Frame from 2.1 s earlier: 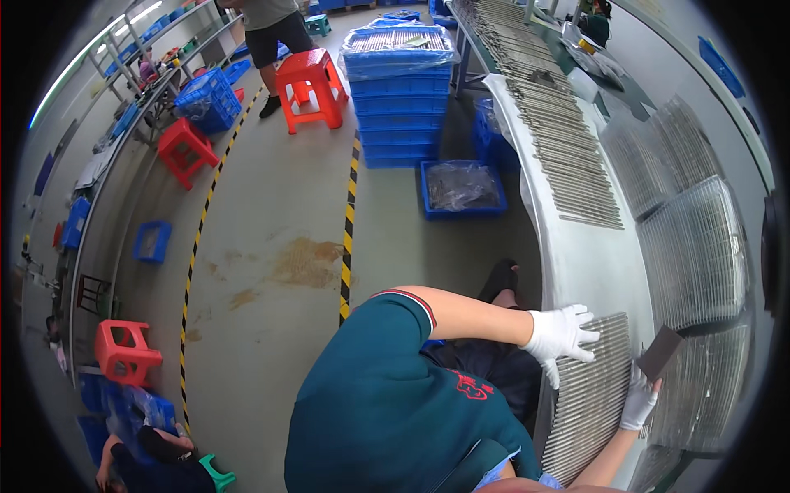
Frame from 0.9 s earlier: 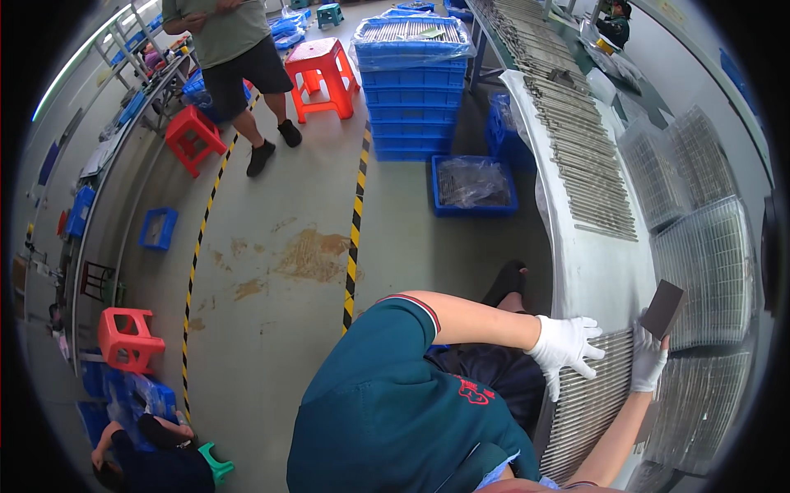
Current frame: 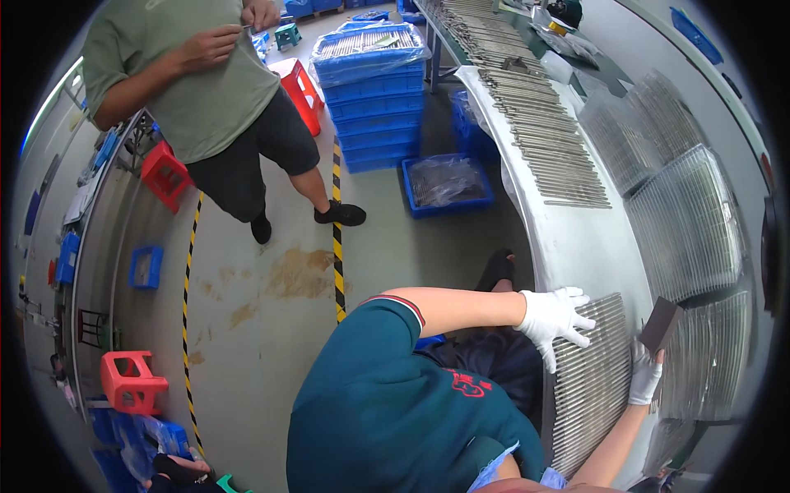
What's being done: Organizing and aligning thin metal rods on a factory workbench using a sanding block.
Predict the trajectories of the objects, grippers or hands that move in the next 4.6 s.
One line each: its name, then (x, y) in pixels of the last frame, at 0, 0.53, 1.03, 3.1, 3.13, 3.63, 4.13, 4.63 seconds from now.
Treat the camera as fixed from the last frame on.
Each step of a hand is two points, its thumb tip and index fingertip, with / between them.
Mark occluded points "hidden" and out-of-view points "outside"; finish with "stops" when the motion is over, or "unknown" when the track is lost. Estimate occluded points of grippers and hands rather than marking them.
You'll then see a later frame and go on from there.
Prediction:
dark brown sanding block: (659, 324) (647, 317) (688, 452) (673, 425) (673, 425) (674, 427) (673, 437) (672, 435)
row of thin metal rods: (590, 380) (586, 386) (588, 394) (571, 376) stops
left hand: (545, 373)/(586, 344) (538, 371)/(582, 342) (534, 389)/(585, 355) (523, 477)/(565, 475) (524, 477)/(565, 476) (519, 488)/(559, 487) stops
right hand: (664, 352)/(647, 331) (642, 341)/(650, 323) (672, 451)/(683, 460) (654, 426)/(670, 436) (654, 426)/(670, 436) (656, 428)/(670, 437) (658, 436)/(667, 446) (656, 434)/(667, 444)

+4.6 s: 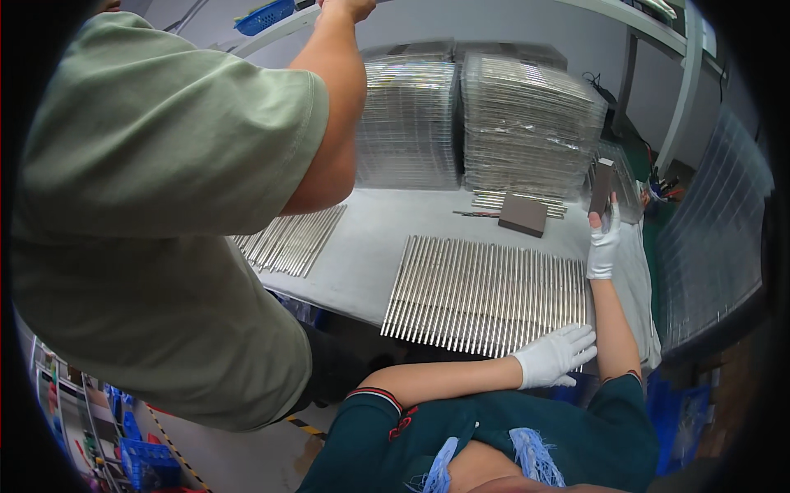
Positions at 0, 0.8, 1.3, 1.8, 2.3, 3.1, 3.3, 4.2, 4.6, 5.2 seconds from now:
dark brown sanding block: (602, 187) (600, 186) (597, 188) (542, 199) (600, 186) (596, 192) (599, 189) (581, 194) (578, 192) (594, 188)
left hand: (570, 384)/(592, 345) (570, 381)/(592, 346) (411, 272)/(397, 243) (436, 288)/(416, 251) (369, 247)/(395, 237) (378, 250)/(401, 238) stops
right hand: (590, 211)/(612, 193) (589, 210)/(610, 191) (586, 214)/(608, 193) (540, 233)/(564, 197) (588, 211)/(607, 193) (583, 218)/(609, 193) (586, 213)/(613, 191) (570, 224)/(597, 194) (566, 224)/(593, 193) (580, 217)/(606, 192)

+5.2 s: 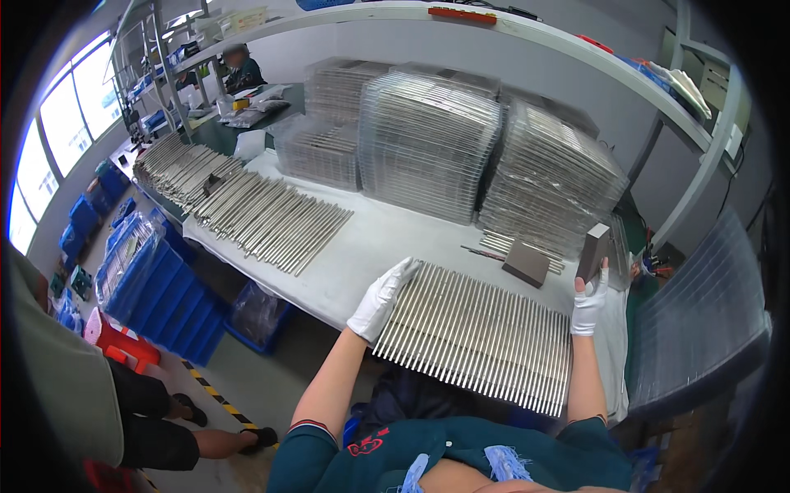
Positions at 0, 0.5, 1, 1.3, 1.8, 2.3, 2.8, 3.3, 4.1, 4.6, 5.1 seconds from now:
dark brown sanding block: (594, 253) (591, 252) (588, 253) (589, 252) (585, 252) (573, 255) (578, 254) (579, 254) (584, 253) (585, 253) (594, 251)
right hand: (576, 277)/(603, 259) (574, 277)/(602, 258) (573, 276)/(600, 258) (573, 275)/(600, 257) (568, 278)/(597, 258) (557, 284)/(589, 257) (561, 281)/(591, 257) (562, 282)/(592, 258) (567, 279)/(594, 258) (568, 278)/(595, 258) (577, 275)/(602, 258)

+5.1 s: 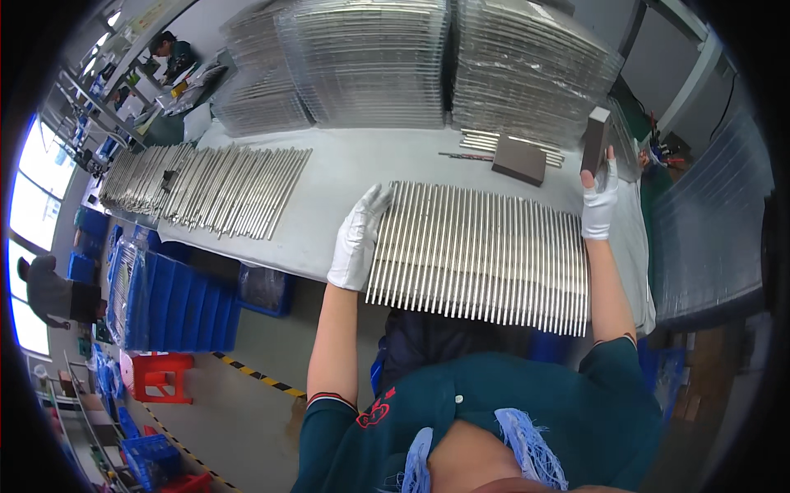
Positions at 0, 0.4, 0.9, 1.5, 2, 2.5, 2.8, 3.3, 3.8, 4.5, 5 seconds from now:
dark brown sanding block: (596, 141) (615, 146) (595, 156) (595, 154) (558, 153) (523, 174) (511, 209) (516, 229) (496, 229) (602, 146) (611, 147)
right hand: (581, 169)/(607, 148) (612, 162)/(615, 152) (587, 164)/(608, 147) (585, 167)/(608, 147) (558, 182)/(579, 149) (535, 209)/(535, 170) (531, 239)/(516, 203) (535, 251)/(516, 230) (529, 248)/(507, 230) (611, 164)/(599, 144) (621, 167)/(606, 151)

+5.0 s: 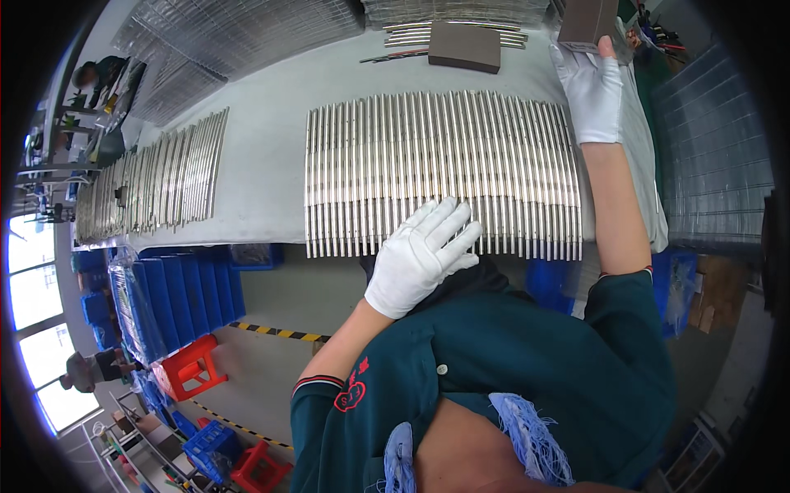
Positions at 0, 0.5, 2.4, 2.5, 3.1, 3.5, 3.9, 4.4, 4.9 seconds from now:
dark brown sanding block: (588, 23) (587, 26) (576, 21) (579, 22) (584, 28) (466, 52) (561, 30) (526, 30) (474, 103)
left hand: (469, 263)/(473, 225) (458, 260)/(454, 205) (443, 274)/(442, 212) (442, 273)/(442, 212) (431, 247)/(441, 209) (436, 256)/(445, 213) (442, 262)/(442, 210) (494, 261)/(498, 201) (486, 246)/(508, 197)
right hand: (606, 47)/(582, 28) (604, 46)/(584, 27) (588, 41)/(573, 20) (592, 42)/(574, 22) (599, 29)/(581, 13) (493, 90)/(496, 40) (563, 37)/(560, 17) (577, 71)/(553, 24) (495, 134)/(476, 81)

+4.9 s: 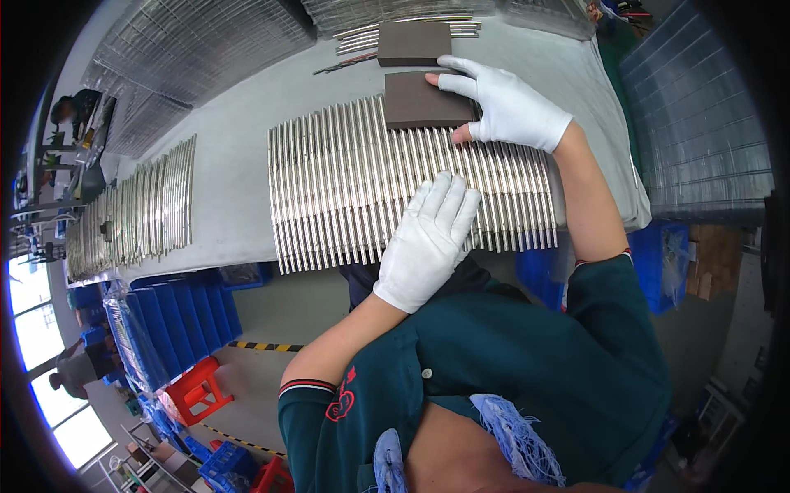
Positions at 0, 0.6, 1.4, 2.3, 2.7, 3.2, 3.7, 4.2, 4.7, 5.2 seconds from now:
dark brown sanding block: (428, 100) (456, 111) (486, 120) (554, 18) (537, 23) (527, 25) (532, 25) (534, 25) stops
left hand: (459, 243)/(473, 190) (472, 261)/(479, 205) (476, 261)/(478, 206) (475, 262)/(480, 204) (473, 260)/(481, 207) (470, 262)/(481, 206) (471, 267)/(483, 207) (521, 260)/(536, 194) (523, 249)/(531, 189) (526, 260)/(534, 206)
right hand: (454, 128)/(428, 77) (491, 136)/(457, 102) (516, 152)/(486, 128) (570, 27)/(555, 11) (567, 29)/(549, 5) (532, 26)/(528, 16) (534, 26)/(529, 16) (535, 24)/(536, 12) (534, 24)/(536, 10) (536, 34)/(557, 5)

